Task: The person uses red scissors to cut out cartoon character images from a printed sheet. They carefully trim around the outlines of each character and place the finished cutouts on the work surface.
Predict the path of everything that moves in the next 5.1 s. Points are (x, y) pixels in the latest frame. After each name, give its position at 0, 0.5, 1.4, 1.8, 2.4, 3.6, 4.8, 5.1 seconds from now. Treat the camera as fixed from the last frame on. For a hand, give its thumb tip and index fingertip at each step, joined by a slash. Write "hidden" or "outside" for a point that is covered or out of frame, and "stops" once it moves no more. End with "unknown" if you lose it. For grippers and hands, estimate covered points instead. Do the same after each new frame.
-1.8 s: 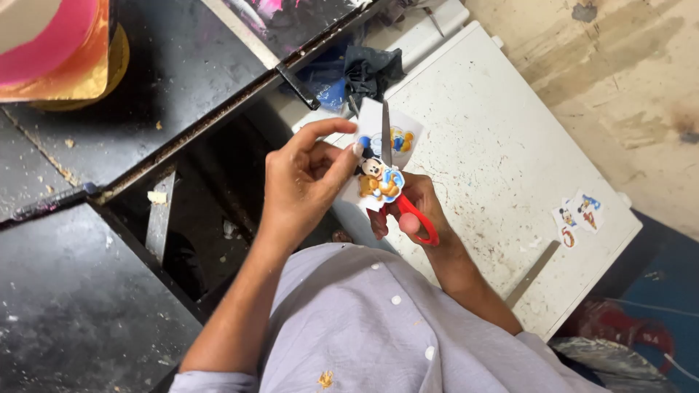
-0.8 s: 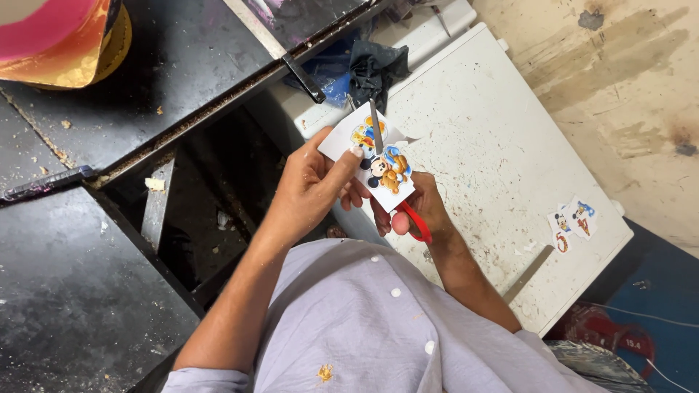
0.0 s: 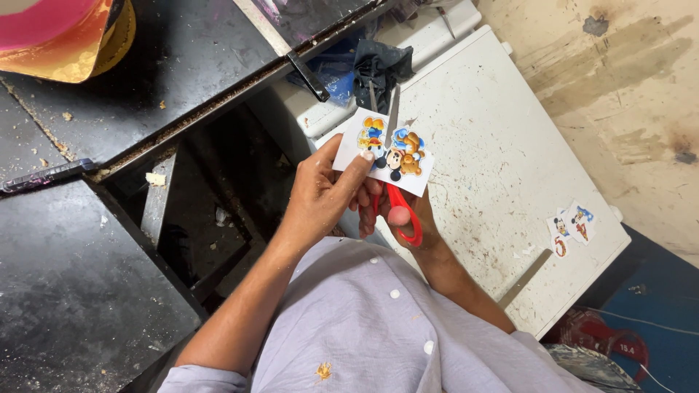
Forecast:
red-handled scissors: (391, 183) (387, 193) (388, 206) (385, 203) (389, 196) (384, 179) (383, 198) (384, 201)
paper printed with Mickey, Donald and teddy bear: (382, 153) (375, 159) (370, 184) (385, 179) (396, 169) (394, 137) (381, 169) (378, 174)
left hand: (367, 156)/(373, 154) (357, 154)/(366, 153) (355, 149)/(356, 160) (355, 161)/(359, 172) (364, 172)/(372, 179) (379, 165)/(371, 207) (353, 165)/(355, 164) (350, 166)/(350, 165)
right hand: (404, 219)/(375, 189) (400, 224)/(371, 185) (402, 240)/(373, 203) (405, 235)/(370, 197) (413, 237)/(371, 193) (392, 233)/(367, 196) (391, 245)/(372, 201) (394, 247)/(377, 212)

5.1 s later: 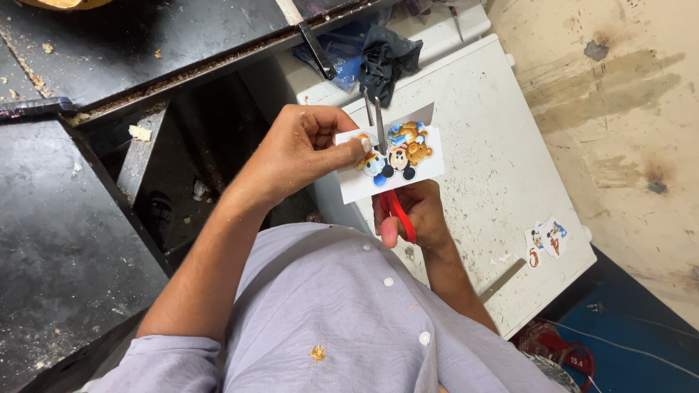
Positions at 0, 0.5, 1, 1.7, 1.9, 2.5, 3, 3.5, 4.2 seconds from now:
red-handled scissors: (389, 188) (382, 180) (421, 201) (409, 195) (403, 186) (392, 169) (395, 162) stops
paper printed with Mickey, Donald and teddy bear: (392, 157) (386, 119) (388, 133) (375, 153) (376, 154) (376, 142) (379, 136) stops
left hand: (367, 144)/(364, 145) (358, 108)/(364, 108) (376, 118)/(374, 75) (377, 130)/(374, 114) (372, 128)/(367, 112) (382, 133)/(377, 110) (385, 128)/(380, 107) (388, 128)/(380, 108) (386, 129)/(383, 102)
right hand: (395, 234)/(379, 199) (383, 232)/(375, 192) (424, 240)/(417, 216) (430, 224)/(396, 217) (416, 220)/(391, 214) (389, 212)/(406, 147) (388, 205)/(412, 143) (392, 206)/(413, 137) (382, 211)/(424, 133)

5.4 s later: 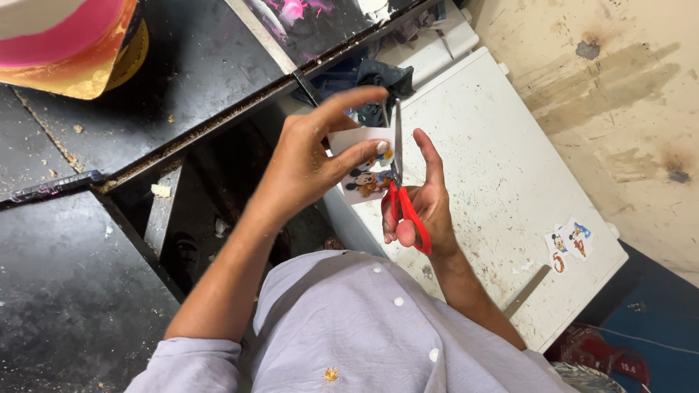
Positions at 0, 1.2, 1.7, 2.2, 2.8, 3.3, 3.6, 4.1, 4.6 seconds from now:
red-handled scissors: (396, 180) (404, 182) (417, 175) (399, 182) (395, 185) (403, 185) (399, 190) (405, 178) (411, 174)
paper printed with Mickey, Donald and teddy bear: (365, 165) (373, 172) (391, 173) (364, 174) (356, 159) (360, 156) (356, 152) (366, 128) (377, 123)
left hand: (377, 150)/(378, 98) (390, 154)/(384, 154) (401, 154)/(401, 149) (381, 159)/(373, 161) (364, 157)/(358, 133) (372, 155)/(374, 127) (378, 146)/(351, 88) (379, 150)/(370, 129) (399, 144)/(388, 132)
right hand: (405, 234)/(422, 134) (407, 237)/(424, 140) (425, 230)/(418, 141) (400, 234)/(424, 142) (390, 238)/(419, 141) (403, 237)/(423, 136) (406, 242)/(415, 141) (411, 227)/(422, 141) (416, 222)/(426, 136)

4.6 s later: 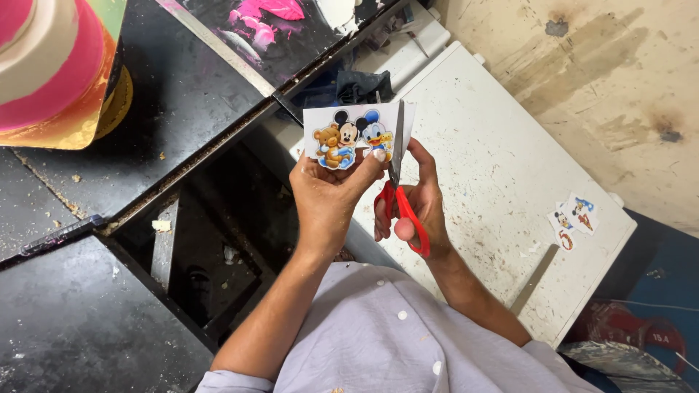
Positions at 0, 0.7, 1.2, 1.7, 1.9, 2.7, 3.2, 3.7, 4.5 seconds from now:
paper printed with Mickey, Donald and teddy bear: (352, 135) (344, 118) (351, 128) (352, 144) (348, 147) (359, 145) (347, 149) (347, 159) (340, 159)
left hand: (375, 154)/(364, 142) (363, 143)/(331, 99) (370, 158)/(334, 101) (374, 165)/(352, 141) (366, 162)/(363, 151) (381, 147)/(382, 152) (370, 152)/(369, 157) (371, 165)/(369, 172) (365, 169)/(362, 163)
right hand: (403, 229)/(407, 138) (389, 232)/(411, 141) (404, 232)/(398, 143) (407, 233)/(397, 147) (401, 231)/(394, 146) (404, 220)/(400, 143) (391, 225)/(394, 146) (391, 231)/(396, 149) (393, 235)/(397, 143)

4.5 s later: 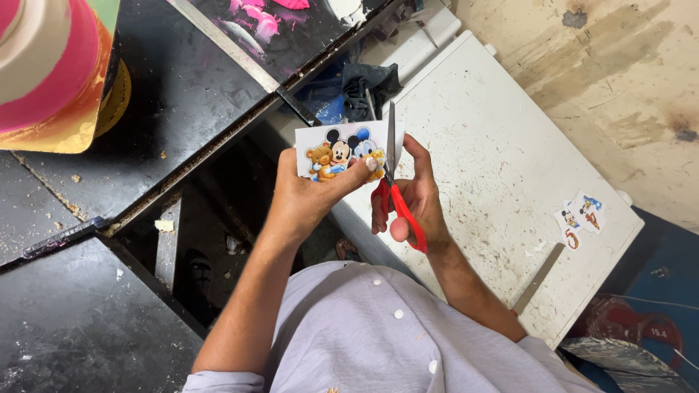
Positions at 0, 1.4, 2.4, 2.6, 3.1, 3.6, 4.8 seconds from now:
red-handled scissors: (390, 180) (379, 198) (389, 179) (393, 181) (389, 184) (377, 186) (390, 177)
paper printed with Mickey, Donald and teddy bear: (343, 152) (336, 157) (352, 138) (356, 148) (349, 154) (334, 156) (365, 164)
left hand: (369, 162)/(366, 156) (347, 185)/(348, 171) (372, 158)/(367, 166) (377, 163)/(373, 163) (369, 171)/(363, 167) (351, 160)/(347, 161) (372, 162)/(378, 169)
right hand: (398, 231)/(402, 134) (395, 251)/(385, 144) (407, 229)/(391, 134) (410, 231)/(394, 140) (404, 231)/(396, 136) (386, 239)/(388, 140) (403, 226)/(388, 145)

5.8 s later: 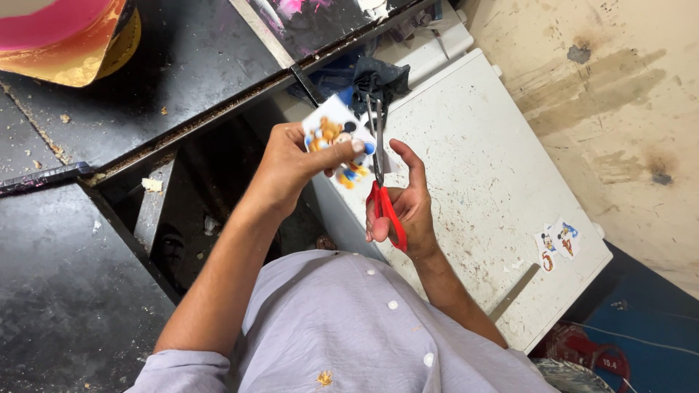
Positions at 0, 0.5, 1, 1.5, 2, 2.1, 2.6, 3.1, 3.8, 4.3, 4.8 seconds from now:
red-handled scissors: (379, 179) (386, 174) (389, 173) (384, 176) (390, 174) (389, 174) (392, 178) (389, 183) (396, 176) (390, 178) (398, 174)
paper printed with Mickey, Donald and teddy bear: (341, 140) (355, 128) (362, 123) (366, 116) (371, 124) (368, 123) (378, 127) (382, 132) (384, 132) (382, 134) (389, 133)
left hand: (356, 149)/(354, 143) (375, 147)/(371, 138) (381, 143)/(374, 128) (372, 140)/(344, 93) (380, 147)/(354, 94) (378, 148)/(355, 85) (384, 154)/(376, 77) (379, 155)/(393, 76) (388, 158)/(372, 93) (385, 159)/(376, 84) (390, 156)/(374, 104)
right hand: (371, 225)/(397, 143) (389, 223)/(402, 137) (388, 223)/(404, 136) (384, 226)/(402, 141) (388, 223)/(403, 141) (389, 224)/(400, 141) (391, 225)/(404, 143) (392, 227)/(407, 145) (403, 224)/(404, 144) (392, 222)/(406, 145) (405, 221)/(409, 141)

